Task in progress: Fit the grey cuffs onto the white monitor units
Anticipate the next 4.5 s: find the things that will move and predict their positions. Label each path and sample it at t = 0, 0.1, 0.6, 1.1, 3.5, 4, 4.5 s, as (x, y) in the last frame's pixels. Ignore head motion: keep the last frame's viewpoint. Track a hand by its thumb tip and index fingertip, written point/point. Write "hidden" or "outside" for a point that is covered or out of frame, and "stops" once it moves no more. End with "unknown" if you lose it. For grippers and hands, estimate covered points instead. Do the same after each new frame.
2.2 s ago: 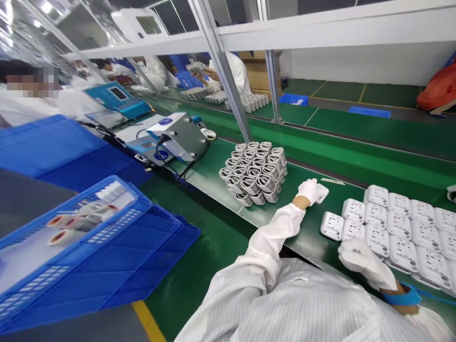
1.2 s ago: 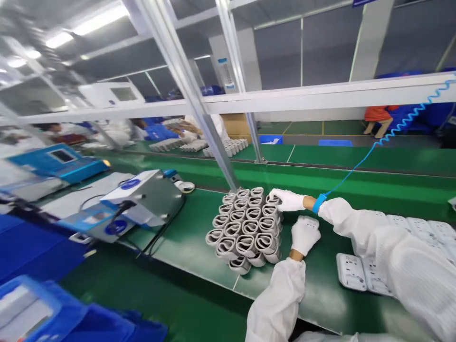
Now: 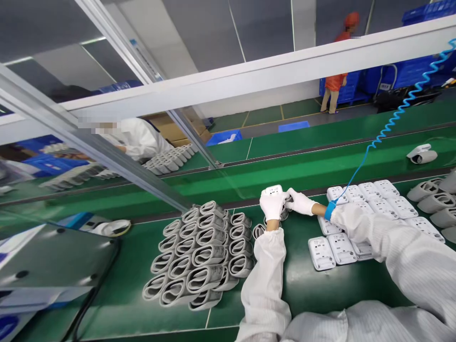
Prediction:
white monitor unit: (273, 194) (271, 193) (271, 186) (317, 166) (328, 174) stops
rolled grey cuff: (288, 199) (288, 197) (297, 177) (358, 158) (351, 169) (351, 173) (352, 175)
left hand: (278, 186)/(273, 186) (278, 185)/(273, 186) (274, 177)/(275, 179) (311, 155)/(317, 148) (348, 165)/(340, 156) unknown
right hand: (283, 203)/(285, 199) (282, 199)/(284, 197) (300, 167)/(294, 171) (363, 154)/(355, 152) (335, 183)/(345, 144) (335, 182)/(342, 149) (338, 189)/(346, 148)

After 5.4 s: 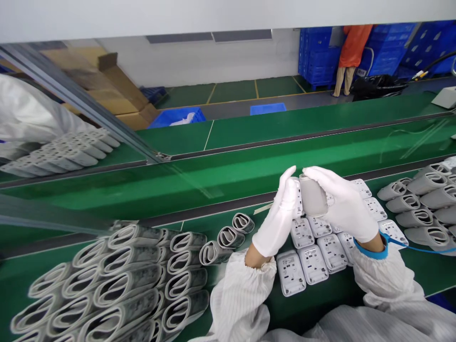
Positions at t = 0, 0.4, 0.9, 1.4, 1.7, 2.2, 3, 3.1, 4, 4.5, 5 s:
white monitor unit: (295, 198) (317, 203) (337, 211) (344, 215) (342, 225) (359, 250) (367, 245) (372, 248) (394, 280) (384, 277) (393, 292)
rolled grey cuff: (313, 196) (341, 202) (360, 222) (348, 242) (345, 255) (364, 287) (371, 278) (375, 284) (393, 326) (385, 320) (392, 338)
left hand: (290, 178)/(296, 168) (343, 211)/(309, 174) (346, 222)/(334, 211) (364, 235)/(345, 203) (357, 238)/(351, 214) (361, 264)/(349, 258) (388, 262)/(364, 256) (390, 288)/(363, 262) (387, 318)/(373, 290) (374, 310)/(370, 287) (389, 323)/(404, 302)
right hand: (311, 197)/(302, 175) (340, 213)/(337, 174) (358, 242)/(367, 229) (378, 243)/(360, 222) (362, 249)/(353, 219) (362, 266)/(354, 236) (360, 260)/(360, 239) (362, 259)/(361, 237) (392, 282)/(390, 284) (385, 275)/(373, 269) (384, 319)/(372, 257)

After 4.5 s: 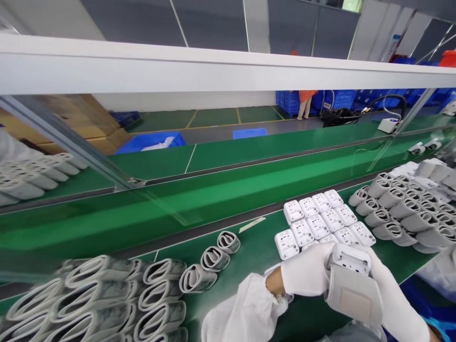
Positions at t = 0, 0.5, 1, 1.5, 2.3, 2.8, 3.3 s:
white monitor unit: (351, 260) (359, 272) (351, 249) (350, 250) (343, 246) (341, 250) (344, 248)
rolled grey cuff: (355, 295) (362, 310) (359, 278) (355, 280) (349, 274) (345, 280) (348, 279)
left hand: (346, 288)/(342, 270) (357, 295)/(365, 275) (361, 248)/(351, 258) (364, 254)/(352, 260) (347, 248)/(343, 247) (327, 262)/(324, 249) (334, 250)/(333, 246)
right hand: (352, 259)/(345, 258) (355, 296)/(344, 250) (360, 264)/(348, 240) (349, 273)/(341, 240) (355, 261)/(340, 247) (357, 264)/(339, 238) (351, 266)/(346, 236)

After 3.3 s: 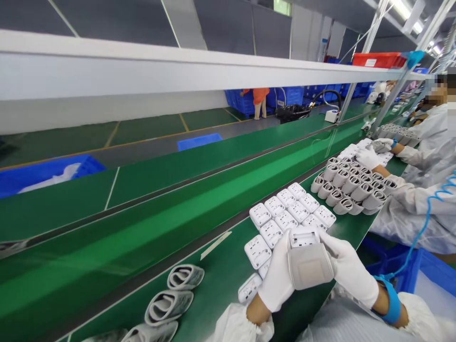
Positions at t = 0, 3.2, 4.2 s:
white monitor unit: (305, 238) hidden (236, 197)
white monitor unit: (250, 288) (250, 288) (259, 297)
rolled grey cuff: (311, 266) hidden (244, 201)
rolled grey cuff: (185, 277) (177, 277) (272, 221)
left hand: (295, 244)/(296, 240) (178, 278)/(165, 271) (271, 318)/(242, 278)
right hand: (312, 253)/(306, 226) (219, 216)/(214, 193) (276, 209)/(261, 216)

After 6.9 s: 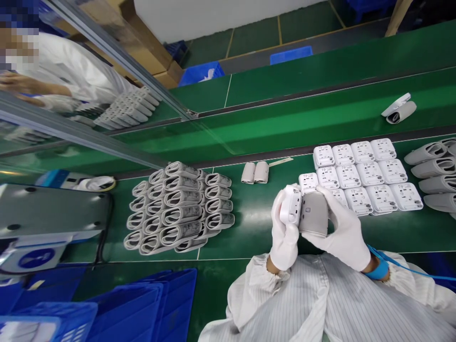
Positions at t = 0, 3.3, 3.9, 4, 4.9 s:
white monitor unit: (291, 206) (313, 170) (266, 183) (277, 178) (327, 114)
rolled grey cuff: (314, 214) (334, 203) (274, 194) (282, 193) (334, 121)
left hand: (290, 225)/(281, 190) (294, 172)/(292, 163) (281, 189)/(275, 182) (295, 184)/(285, 171) (253, 173)/(257, 165)
right hand: (303, 228)/(314, 186) (309, 191)/(302, 188) (282, 203)/(285, 170) (289, 201)/(286, 170) (301, 142)/(306, 121)

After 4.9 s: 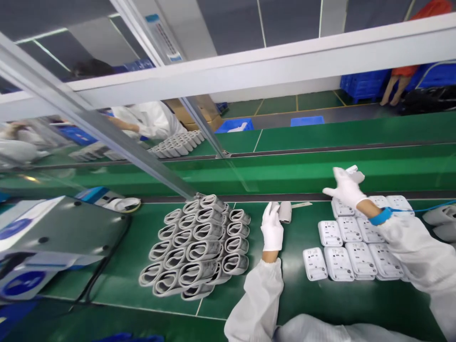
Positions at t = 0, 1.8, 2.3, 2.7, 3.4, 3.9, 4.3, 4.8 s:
white monitor unit: (351, 172) (438, 171) stops
white monitor unit: (315, 263) (315, 263) (316, 261) (310, 261) (310, 263) (323, 257) (308, 258) (304, 257)
rolled grey cuff: (358, 178) (445, 178) stops
rolled grey cuff: (286, 212) hidden (352, 220) (370, 244) (352, 240) (355, 240) (346, 241) (345, 249)
left hand: (276, 213)/(279, 206) (268, 212)/(267, 212) (321, 284)/(317, 247) (318, 274)/(314, 247) (303, 250)/(312, 248) (337, 259)/(344, 260) (317, 254)/(318, 239) (308, 248)/(310, 237)

